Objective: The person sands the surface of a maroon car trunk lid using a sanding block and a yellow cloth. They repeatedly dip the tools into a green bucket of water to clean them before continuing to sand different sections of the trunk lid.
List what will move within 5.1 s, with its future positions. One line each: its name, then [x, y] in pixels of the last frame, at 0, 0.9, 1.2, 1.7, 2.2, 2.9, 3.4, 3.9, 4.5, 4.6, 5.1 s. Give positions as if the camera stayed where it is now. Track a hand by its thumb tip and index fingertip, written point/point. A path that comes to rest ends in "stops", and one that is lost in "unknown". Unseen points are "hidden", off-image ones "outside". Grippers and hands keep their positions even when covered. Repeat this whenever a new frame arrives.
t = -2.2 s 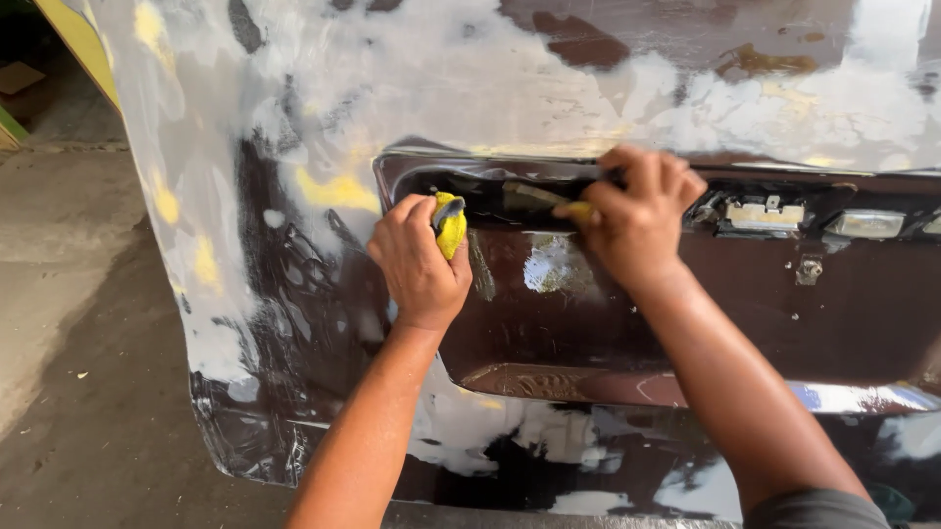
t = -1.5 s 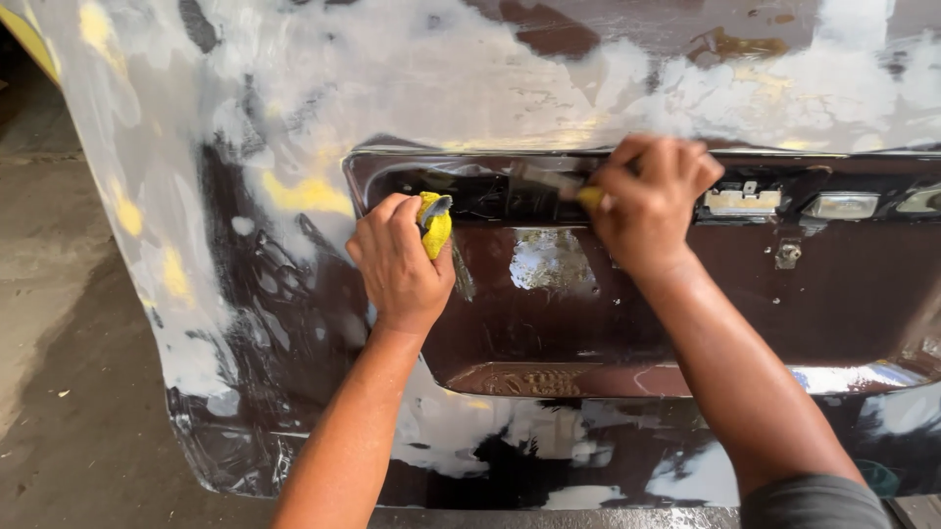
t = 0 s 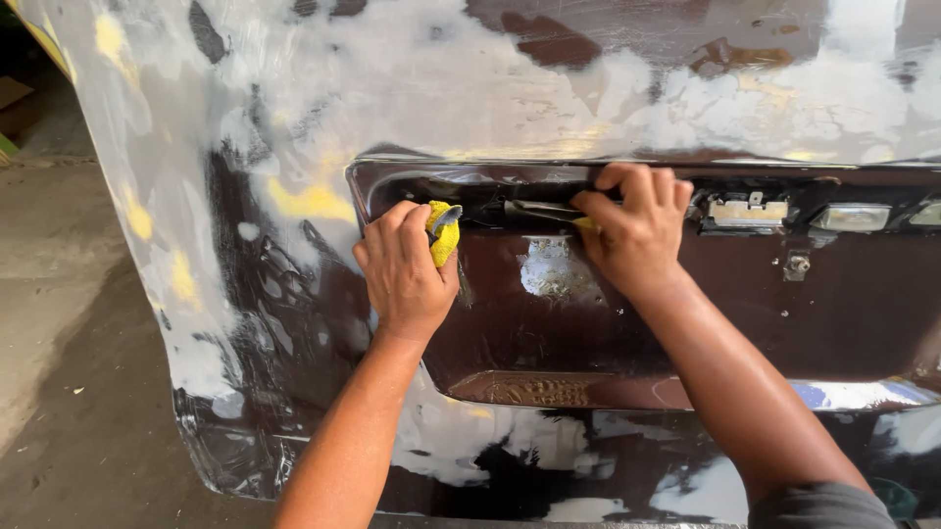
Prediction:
yellow and dark grey cloth: [443, 232] [448, 232] [453, 240] [453, 229] [454, 234] [450, 239] [460, 239] stops
yellow sanding block with grey sandpaper: [550, 215] [541, 230] [534, 239] [526, 190] [530, 186] [548, 239] [532, 238] [531, 215] [530, 233] [571, 193] [553, 207]
left hand: [451, 242]/[427, 205] [451, 241]/[429, 206] [454, 245]/[436, 208] [455, 245]/[432, 203] [457, 245]/[433, 205] [456, 245]/[433, 206] [460, 252]/[443, 209] [460, 259]/[449, 218] stops
right hand: [590, 227]/[579, 206] [584, 234]/[578, 230] [590, 223]/[585, 231] [551, 211]/[551, 212] [570, 201]/[565, 216] [597, 238]/[591, 239] [596, 231]/[594, 227] [576, 204]/[583, 210] [582, 237]/[579, 238] [595, 213]/[591, 213] [603, 219]/[601, 212]

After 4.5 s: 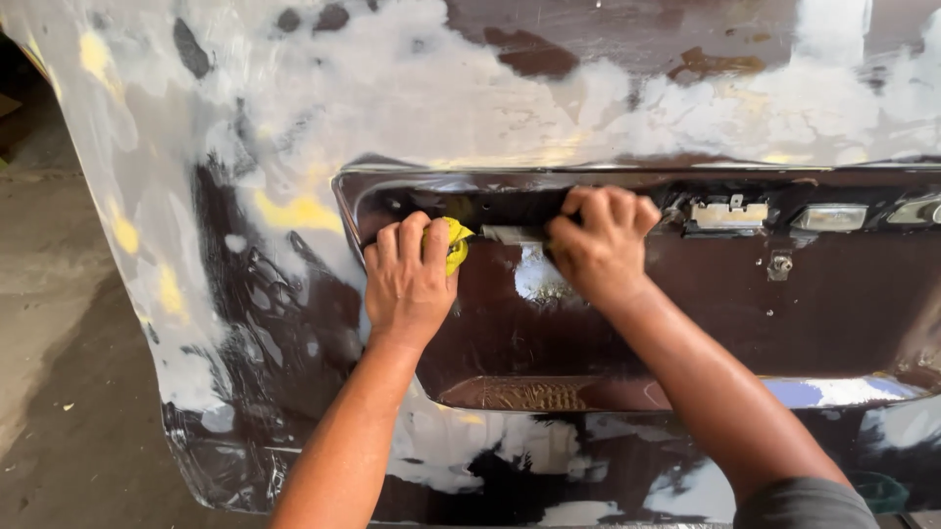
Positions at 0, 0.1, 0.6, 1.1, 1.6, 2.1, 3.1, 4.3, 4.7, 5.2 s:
yellow and dark grey cloth: [456, 244] [455, 245] [453, 243] [456, 241] [453, 253] [456, 258] [582, 220] outside outside outside
yellow sanding block with grey sandpaper: [516, 235] [555, 196] [538, 210] [520, 228] [481, 235] [468, 230] [548, 323] outside outside outside
left hand: [452, 259]/[442, 219] [451, 257]/[442, 220] [451, 256]/[442, 219] [451, 255]/[442, 217] [454, 253]/[438, 230] [457, 260]/[440, 246] [572, 211]/[570, 198] outside outside outside
right hand: [566, 239]/[563, 239] [578, 216]/[574, 215] [586, 221]/[583, 214] [561, 224]/[564, 229] [529, 224]/[522, 237] [517, 214]/[513, 229] [587, 339]/[575, 310] outside outside outside

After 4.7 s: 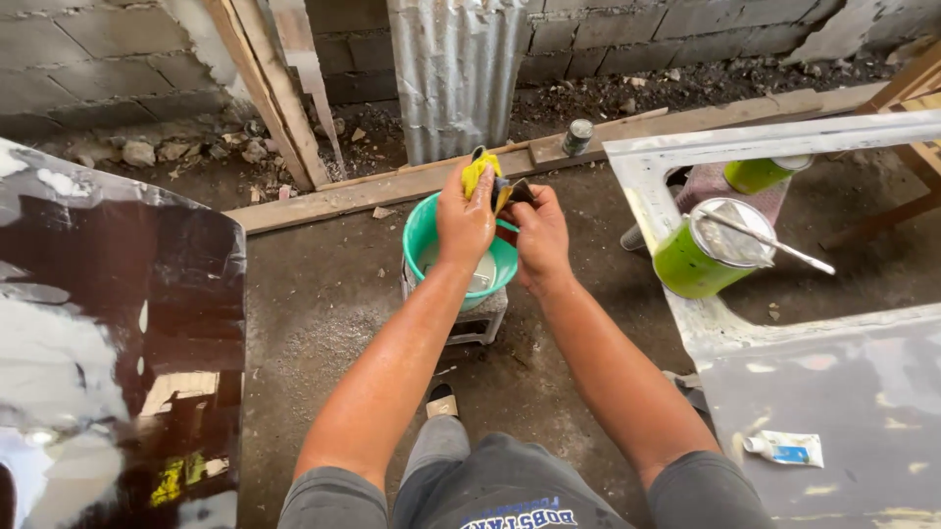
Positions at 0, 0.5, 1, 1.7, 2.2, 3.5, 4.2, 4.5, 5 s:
yellow and dark grey cloth: [482, 176] [500, 196] [459, 262] [453, 273] [479, 303] [484, 296] [485, 267] [495, 285] [481, 247]
yellow sanding block with grey sandpaper: [513, 195] [525, 197] [484, 266] [445, 295] [456, 296] [457, 299] [469, 282] [445, 282] [445, 279]
left hand: [488, 171]/[485, 163] [496, 185]/[488, 163] [459, 251]/[444, 234] [444, 303]/[444, 306] [455, 304]/[454, 296] [460, 307]/[461, 300] [483, 288]/[487, 280] [446, 295]/[446, 290] [450, 293]/[448, 286]
right hand: [510, 203]/[518, 190] [524, 201]/[526, 191] [490, 260]/[492, 253] [480, 296]/[486, 289] [486, 322]/[503, 308] [492, 285]/[493, 291] [491, 253]/[491, 251] [502, 271]/[505, 265] [497, 248]/[500, 233]

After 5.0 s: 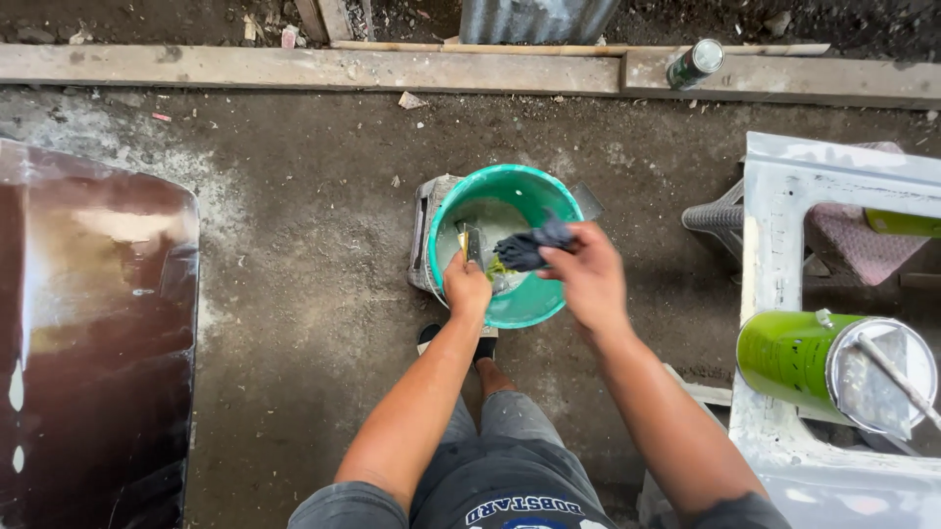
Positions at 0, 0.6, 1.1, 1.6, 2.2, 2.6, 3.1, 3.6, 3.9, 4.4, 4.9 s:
yellow and dark grey cloth: [529, 248] [498, 242] [242, 271] outside outside hidden hidden hidden hidden hidden hidden
yellow sanding block with grey sandpaper: [469, 242] [478, 219] [198, 285] outside outside outside outside outside outside hidden hidden
left hand: [472, 262]/[471, 250] [481, 239]/[479, 236] [235, 298]/[234, 288] outside outside outside outside outside outside unknown
right hand: [547, 250]/[554, 232] [505, 209]/[490, 215] [231, 292]/[205, 266] outside outside unknown

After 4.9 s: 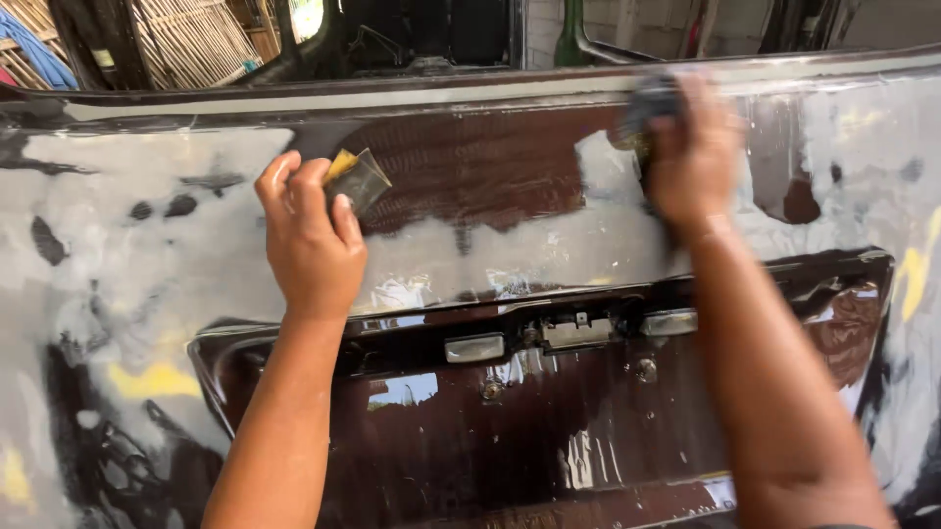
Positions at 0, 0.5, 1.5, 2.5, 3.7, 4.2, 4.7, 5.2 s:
yellow and dark grey cloth: [651, 112] [417, 120] [680, 125] [715, 127] [719, 122] [718, 119] [714, 115] [722, 120]
yellow sanding block with grey sandpaper: [354, 182] [357, 174] [610, 141] [618, 138] [527, 122] [425, 107] [508, 116] [506, 124]
left hand: [338, 201]/[316, 165] [398, 230]/[372, 186] [642, 208]/[600, 139] [652, 192]/[618, 135] [597, 165]/[537, 116] [519, 151]/[433, 106] [579, 165]/[526, 112] [585, 176]/[523, 121]
right hand: [658, 124]/[675, 82] [432, 153]/[427, 96] [695, 135]/[703, 94] [723, 143]/[731, 100] [710, 146]/[724, 103] [710, 141]/[725, 100] [713, 138]/[726, 100] [723, 138]/[730, 105]

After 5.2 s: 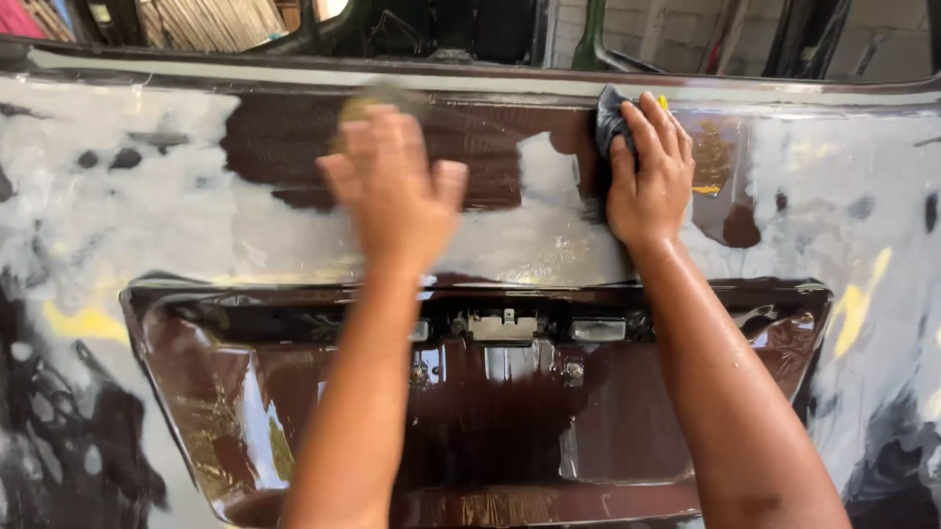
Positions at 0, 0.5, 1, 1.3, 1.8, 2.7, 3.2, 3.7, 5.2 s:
yellow and dark grey cloth: [616, 123] [628, 127] [625, 134] [628, 133] [627, 143] [632, 149] [632, 142] [629, 147] [635, 151]
yellow sanding block with grey sandpaper: [382, 112] [570, 146] [539, 148] [572, 184] [509, 105] [586, 207] [560, 155] [511, 112] [521, 102]
left hand: [467, 171]/[406, 111] [581, 217]/[553, 149] [577, 217]/[552, 141] [601, 252]/[575, 171] [581, 211]/[545, 130] [619, 297]/[597, 202] [592, 253]/[563, 156] [594, 223]/[542, 127] [600, 218]/[544, 121]
right hand: [617, 142]/[625, 109] [630, 142]/[640, 111] [640, 143]/[643, 115] [641, 143]/[643, 114] [645, 144]/[645, 118] [650, 149]/[650, 123] [651, 149]/[651, 124] [652, 150]/[653, 125] [660, 152]/[654, 128]

